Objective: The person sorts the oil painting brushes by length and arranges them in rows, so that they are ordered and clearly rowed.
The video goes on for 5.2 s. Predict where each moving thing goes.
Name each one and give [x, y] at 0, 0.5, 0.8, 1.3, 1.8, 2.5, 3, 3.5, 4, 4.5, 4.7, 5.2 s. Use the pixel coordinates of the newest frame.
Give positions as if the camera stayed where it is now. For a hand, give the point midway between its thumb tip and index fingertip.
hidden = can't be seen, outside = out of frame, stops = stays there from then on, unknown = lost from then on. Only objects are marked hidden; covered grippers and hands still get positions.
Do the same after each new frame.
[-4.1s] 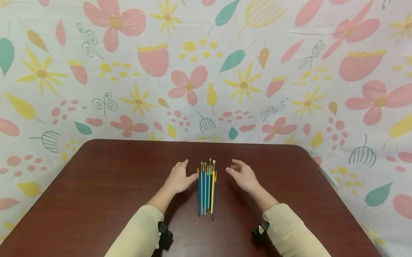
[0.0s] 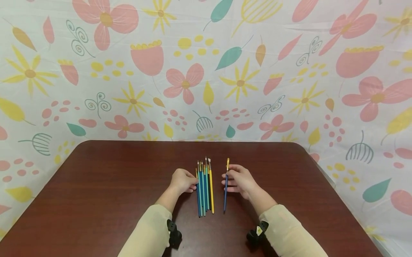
dark blue paintbrush: [227, 185] [235, 178] [239, 174] [241, 168] [244, 163] [246, 157] stops
right hand: [234, 169] [241, 167] [244, 165] [248, 159] [252, 155] stops

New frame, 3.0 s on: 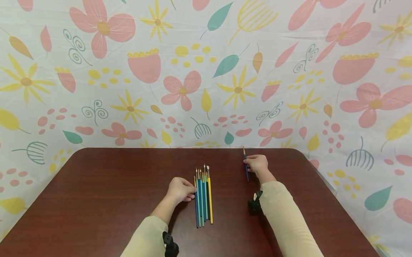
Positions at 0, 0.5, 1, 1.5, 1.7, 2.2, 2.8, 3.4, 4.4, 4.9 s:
right hand: [252, 158] [253, 159] [253, 159] [254, 159] [254, 159] [253, 159] [245, 167] [237, 173] [223, 180] [221, 182]

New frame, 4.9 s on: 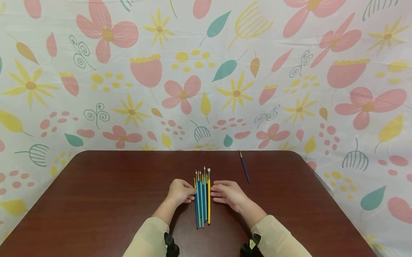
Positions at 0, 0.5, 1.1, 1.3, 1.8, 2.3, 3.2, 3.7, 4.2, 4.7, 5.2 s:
long yellow paintbrush: [209, 196] [209, 196] [209, 196] [209, 196] [210, 196] [214, 194] [224, 192] [229, 190] [233, 188] [238, 186] [242, 184]
right hand: [220, 183] [219, 184] [216, 185] [215, 186] [216, 186] [220, 184] [231, 181] [235, 179] [239, 179] [244, 178] [249, 176]

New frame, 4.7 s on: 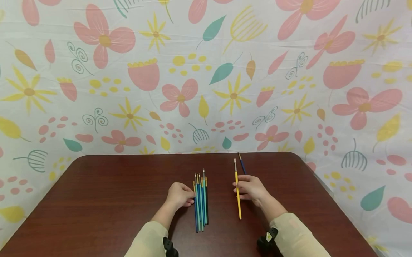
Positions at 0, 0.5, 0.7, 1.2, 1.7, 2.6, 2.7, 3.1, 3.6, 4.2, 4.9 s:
long yellow paintbrush: [238, 188] [242, 187] [244, 184] [250, 181] [251, 175] [249, 180] [249, 182] [251, 188] [252, 200] [255, 212] [256, 218]
right hand: [243, 180] [248, 178] [250, 177] [255, 173] [257, 168] [256, 176] [256, 177] [259, 183] [260, 194] [263, 205] [263, 209]

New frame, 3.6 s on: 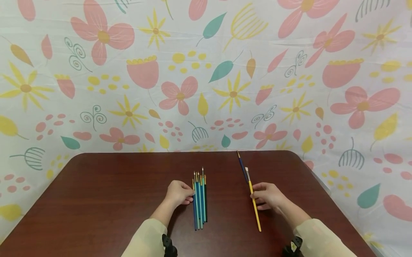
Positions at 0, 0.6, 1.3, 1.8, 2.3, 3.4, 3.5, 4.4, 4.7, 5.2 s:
long yellow paintbrush: [253, 198] [256, 210] [257, 216] [257, 197] stops
right hand: [258, 192] [261, 203] [262, 207] [261, 196] [245, 181] [221, 181] [220, 181] [216, 182] [213, 184] [211, 185]

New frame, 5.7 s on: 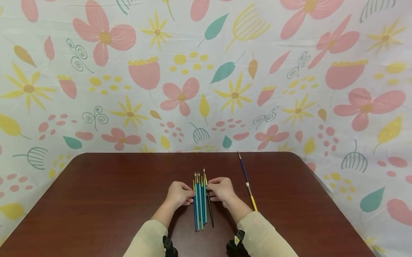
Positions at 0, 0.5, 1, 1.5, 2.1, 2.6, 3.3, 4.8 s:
black paintbrush: [209, 201] [215, 199] [220, 199] [228, 196] [234, 190] [242, 185] [249, 176] [249, 166]
right hand: [214, 184] [220, 182] [226, 181] [234, 181] [240, 178] [250, 174] [254, 172] [256, 165]

